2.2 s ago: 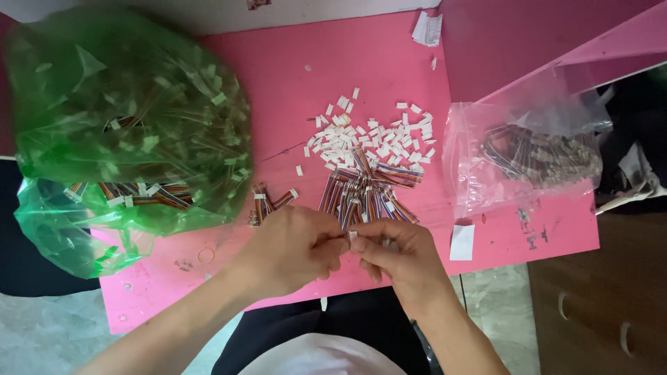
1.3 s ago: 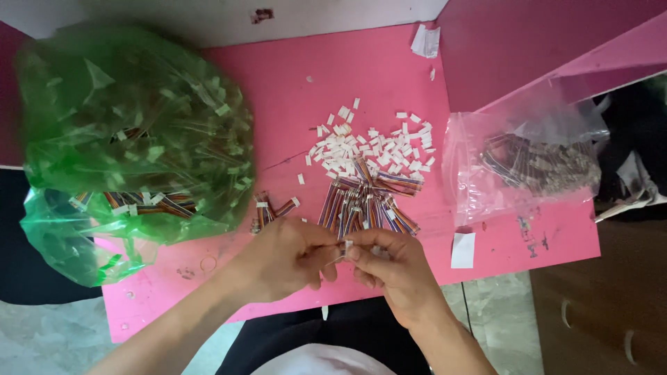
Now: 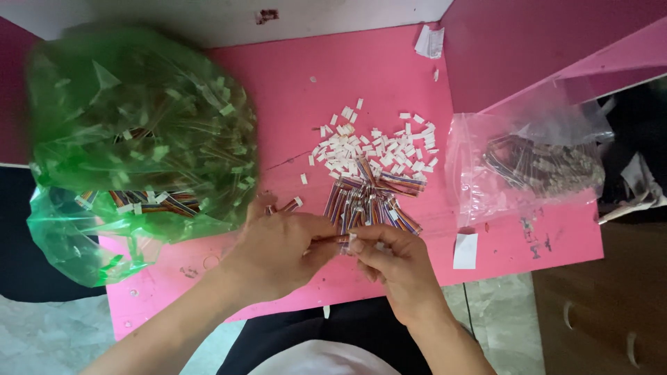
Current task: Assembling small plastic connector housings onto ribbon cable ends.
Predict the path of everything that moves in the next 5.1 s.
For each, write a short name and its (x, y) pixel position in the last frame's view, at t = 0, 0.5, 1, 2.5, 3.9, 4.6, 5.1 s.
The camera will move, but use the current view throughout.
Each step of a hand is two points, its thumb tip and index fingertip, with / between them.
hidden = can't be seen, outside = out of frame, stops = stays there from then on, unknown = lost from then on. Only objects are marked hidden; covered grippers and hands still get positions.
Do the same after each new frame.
multicolored ribbon cable: (328, 243) (313, 237) (265, 214) stops
multicolored ribbon cable: hidden hidden (356, 229) (344, 231) (329, 266) (315, 274) (323, 267)
white connector housing: (351, 239) (332, 238) (295, 205) stops
left hand: (336, 250)/(333, 250) (315, 240)/(312, 239) (330, 241)/(318, 234) (343, 232)/(348, 235) (339, 270)/(349, 277) (335, 272)/(336, 285) (336, 268)/(335, 280)
right hand: (356, 245)/(350, 238) (355, 241)/(349, 237) (363, 243)/(356, 244) (351, 251)/(345, 263) (362, 256)/(349, 239) (368, 260)/(355, 251) (366, 259)/(354, 250)

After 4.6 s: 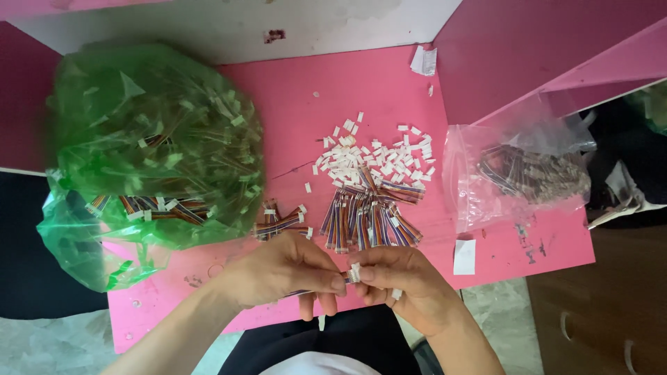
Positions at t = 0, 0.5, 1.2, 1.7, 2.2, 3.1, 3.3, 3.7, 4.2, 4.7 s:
multicolored ribbon cable: (318, 286) (325, 279) (327, 271) (324, 269) (334, 243) (280, 229) (278, 233) (274, 240) stops
multicolored ribbon cable: hidden hidden hidden hidden (364, 219) (366, 235) (367, 238) (361, 254) (345, 246) (335, 277)
white connector housing: (354, 273) (353, 271) (349, 255) (345, 256) (354, 237) (296, 221) stops
left hand: (337, 284)/(338, 296) (338, 279)/(337, 292) (341, 264)/(343, 277) (330, 264)/(321, 268) (338, 248)/(335, 238) (288, 228)/(284, 218) (305, 234)/(301, 223) (356, 250)/(365, 250) (342, 220)/(358, 224) (359, 253)/(369, 264)
right hand: (368, 272)/(355, 264) (366, 271)/(354, 263) (356, 260)/(350, 250) (349, 265)/(345, 252) (358, 249)/(354, 238) (358, 253)/(375, 246) (365, 260)/(378, 254) (373, 259)/(373, 264) (354, 270)/(342, 269) (370, 235)/(358, 238)

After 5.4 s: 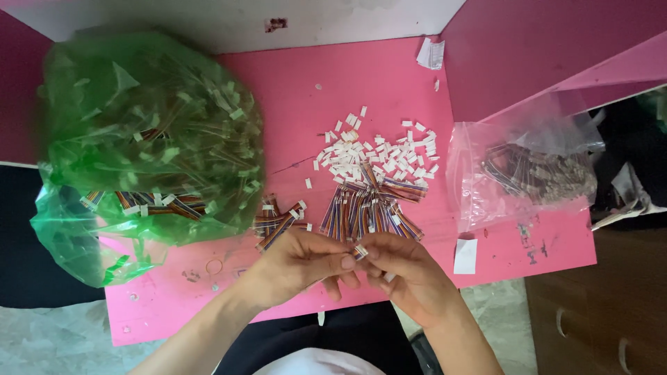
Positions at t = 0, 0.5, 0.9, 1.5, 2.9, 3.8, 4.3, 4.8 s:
multicolored ribbon cable: (333, 261) (332, 270) (325, 275) (328, 273) (335, 258) (333, 254) (298, 230) (281, 232)
white connector housing: (361, 252) (363, 272) (364, 264) (364, 261) (359, 248) (351, 253) (317, 220) (295, 215)
left hand: (350, 261)/(361, 266) (350, 277)/(356, 285) (344, 270)/(346, 280) (344, 269)/(346, 280) (345, 251)/(348, 265) (331, 260)/(329, 257) (305, 241)/(312, 249) (324, 244)/(324, 238)
right hand: (377, 253)/(363, 246) (375, 269)/(359, 256) (379, 268)/(367, 258) (378, 265)/(364, 252) (365, 257)/(358, 243) (351, 262)/(349, 247) (360, 246)/(361, 245) (355, 253)/(353, 255)

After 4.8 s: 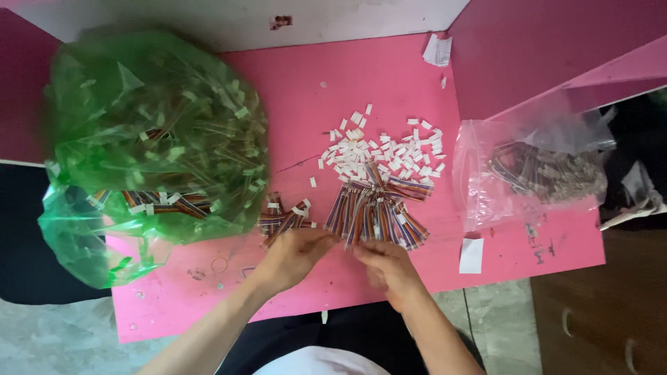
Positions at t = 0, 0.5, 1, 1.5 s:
multicolored ribbon cable: (353, 231) (358, 228) (338, 282) (340, 260)
left hand: (327, 242)/(327, 236) (354, 242)/(362, 235) (365, 258)/(374, 269) (350, 260)/(360, 264)
right hand: (358, 251)/(356, 253) (353, 264)/(343, 266) (372, 234)/(357, 237) (380, 254)/(367, 235)

